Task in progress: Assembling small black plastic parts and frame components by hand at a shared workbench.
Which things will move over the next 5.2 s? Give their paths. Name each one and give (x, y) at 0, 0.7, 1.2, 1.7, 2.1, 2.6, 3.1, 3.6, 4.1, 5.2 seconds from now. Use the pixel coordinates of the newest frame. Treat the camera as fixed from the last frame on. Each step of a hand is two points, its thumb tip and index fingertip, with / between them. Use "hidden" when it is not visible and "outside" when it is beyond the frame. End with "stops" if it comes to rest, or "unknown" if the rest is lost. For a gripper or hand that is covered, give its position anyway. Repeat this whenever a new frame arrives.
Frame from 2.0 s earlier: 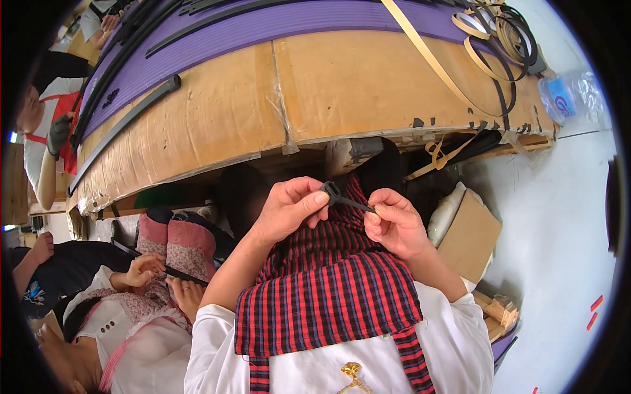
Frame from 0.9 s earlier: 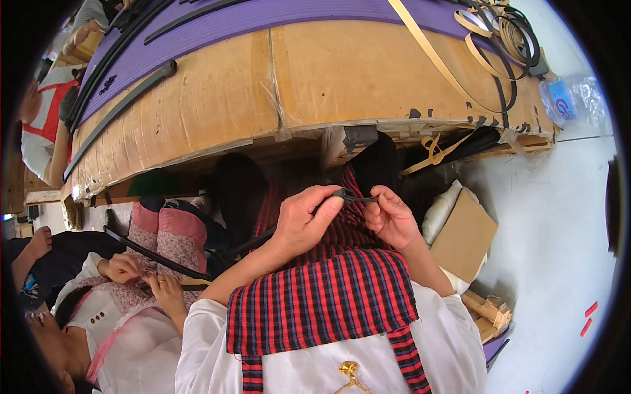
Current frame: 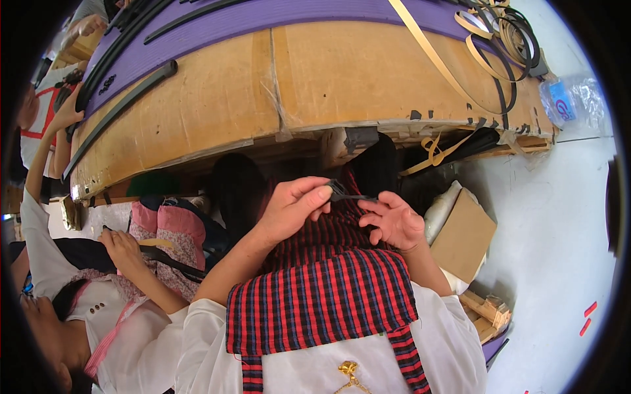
long black plastic frame bar: (332, 189) (315, 188) (335, 186) (333, 181) (330, 177) (336, 183) (339, 187) (333, 188) (332, 186) (333, 199)
short black foam tape strip: (357, 198) (328, 182) hidden hidden hidden hidden hidden hidden hidden hidden
left hand: (328, 192)/(336, 188) (330, 197)/(329, 184) (347, 192)/(342, 179) (345, 181)/(336, 170) (342, 177)/(334, 167) (347, 186)/(338, 174) (348, 191)/(340, 178) (343, 191)/(335, 179) (342, 190)/(335, 177) (353, 206)/(347, 193)
right hand: (398, 207)/(382, 202) (375, 197)/(376, 169) (357, 190)/(356, 184) (354, 187)/(355, 187) (357, 188)/(355, 187) (356, 186)/(353, 183) (360, 191)/(357, 188) (355, 191)/(353, 187) (352, 189)/(349, 185) (380, 156)/(381, 150)

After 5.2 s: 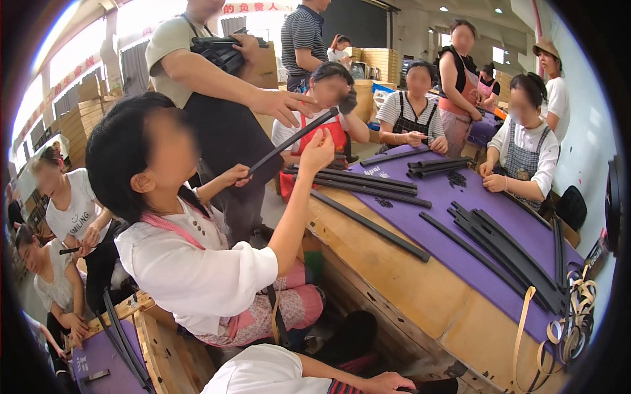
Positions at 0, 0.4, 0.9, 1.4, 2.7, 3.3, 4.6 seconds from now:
long black plastic frame bar: (405, 389) (407, 389) (405, 387) hidden (410, 383) (395, 382) (392, 392)
short black foam tape strip: hidden hidden hidden hidden hidden (413, 383) outside
right hand: outside/(433, 392) (437, 388)/(440, 385) (441, 380)/(443, 377) (446, 373)/(447, 371) (410, 388)/(417, 379) (412, 385)/(421, 377) outside/(408, 392)

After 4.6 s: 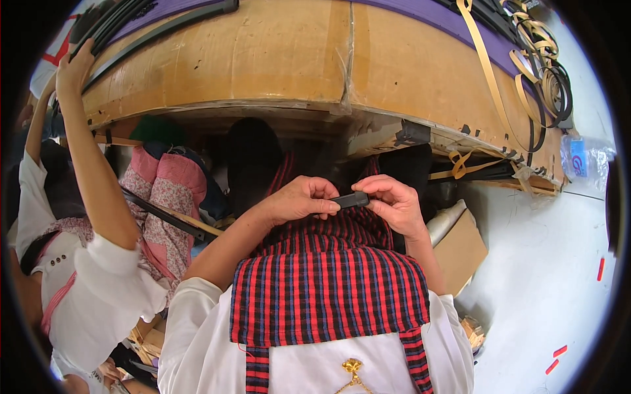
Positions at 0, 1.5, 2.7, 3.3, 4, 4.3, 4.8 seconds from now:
long black plastic frame bar: (345, 201) (354, 192) (332, 160) (343, 155) (343, 153) (330, 158) (302, 120)
short black foam tape strip: (362, 199) hidden (346, 158) (356, 152) (354, 151) (365, 153) (367, 130)
left hand: (337, 207)/(337, 204) (357, 195)/(352, 207) (337, 170)/(341, 149) (337, 163)/(350, 146) (345, 163)/(350, 143) (333, 163)/(337, 143) (295, 120)/(313, 105)
right hand: (368, 204)/(365, 192) (364, 204)/(357, 186) (354, 172)/(355, 165) (365, 157)/(363, 164) (361, 158)/(361, 161) (372, 153)/(370, 157) (371, 143)/(370, 133)

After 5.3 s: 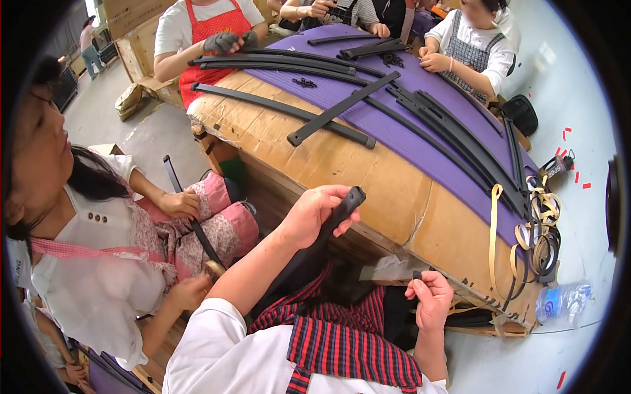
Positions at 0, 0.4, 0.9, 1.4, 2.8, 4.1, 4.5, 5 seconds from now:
long black plastic frame bar: (330, 223) (382, 251) (394, 254) (271, 216) (285, 231) (317, 227) (337, 244) (393, 278)
short black foam tape strip: (417, 276) (434, 253) (425, 242) (379, 205) (303, 215) (373, 200) (380, 250) (421, 290)
left hand: (338, 200)/(357, 197) (390, 247)/(403, 230) (396, 262)/(404, 251) (276, 198)/(297, 192) (282, 200)/(306, 206) (323, 242)/(313, 230) (337, 258)/(331, 243) (395, 290)/(393, 276)
right hand: (418, 282)/(418, 277) (429, 262)/(435, 253) (414, 247)/(424, 238) (378, 211)/(382, 203) (311, 215)/(310, 208) (351, 231)/(348, 223) (382, 253)/(383, 246) (423, 295)/(425, 290)

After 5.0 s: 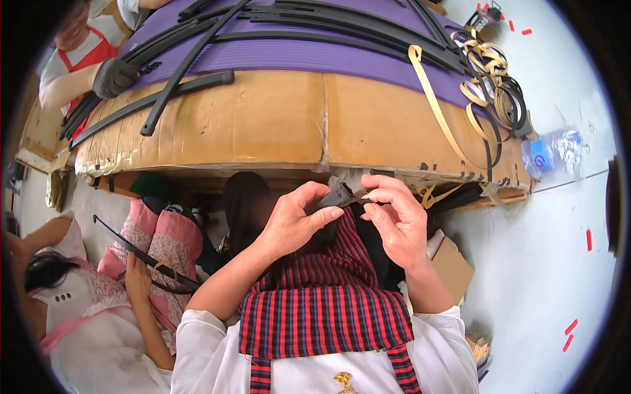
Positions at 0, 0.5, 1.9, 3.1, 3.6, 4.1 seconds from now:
long black plastic frame bar: (329, 200) (334, 197) (316, 210) (309, 210) (310, 211) (299, 203)
short black foam tape strip: (363, 201) (376, 173) hidden (333, 211) (331, 216) hidden
left hand: (337, 213)/(330, 198) (341, 206)/(339, 189) (333, 223)/(330, 216) (332, 223)/(326, 214) (328, 219)/(322, 215) (317, 210)/(313, 203)
right hand: (369, 205)/(368, 198) (366, 215)/(367, 207) (344, 224)/(343, 218) (342, 220)/(338, 208) (336, 220)/(335, 210) (333, 213)/(330, 206)

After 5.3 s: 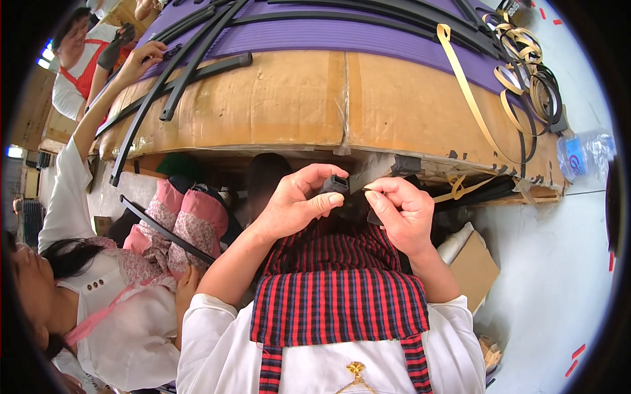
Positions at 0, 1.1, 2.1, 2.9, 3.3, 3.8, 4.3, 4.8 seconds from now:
long black plastic frame bar: (331, 187) (343, 189) (363, 251) (377, 247) (380, 244) (381, 245) (379, 247) (377, 248)
short black foam tape strip: (369, 203) (354, 189) (395, 235) (405, 237) (410, 238) (410, 243) (407, 240) (404, 240)
left hand: (341, 196)/(346, 177) (342, 196)/(351, 182) (388, 231)/(396, 235) (397, 230)/(394, 240) (397, 230)/(392, 237) (397, 231)/(392, 240) (397, 232)/(393, 240) (389, 234)/(393, 238)
right hand: (369, 197)/(368, 192) (355, 197)/(362, 196) (397, 237)/(401, 231) (398, 240)/(402, 235) (412, 248)/(413, 229) (398, 244)/(402, 232) stops

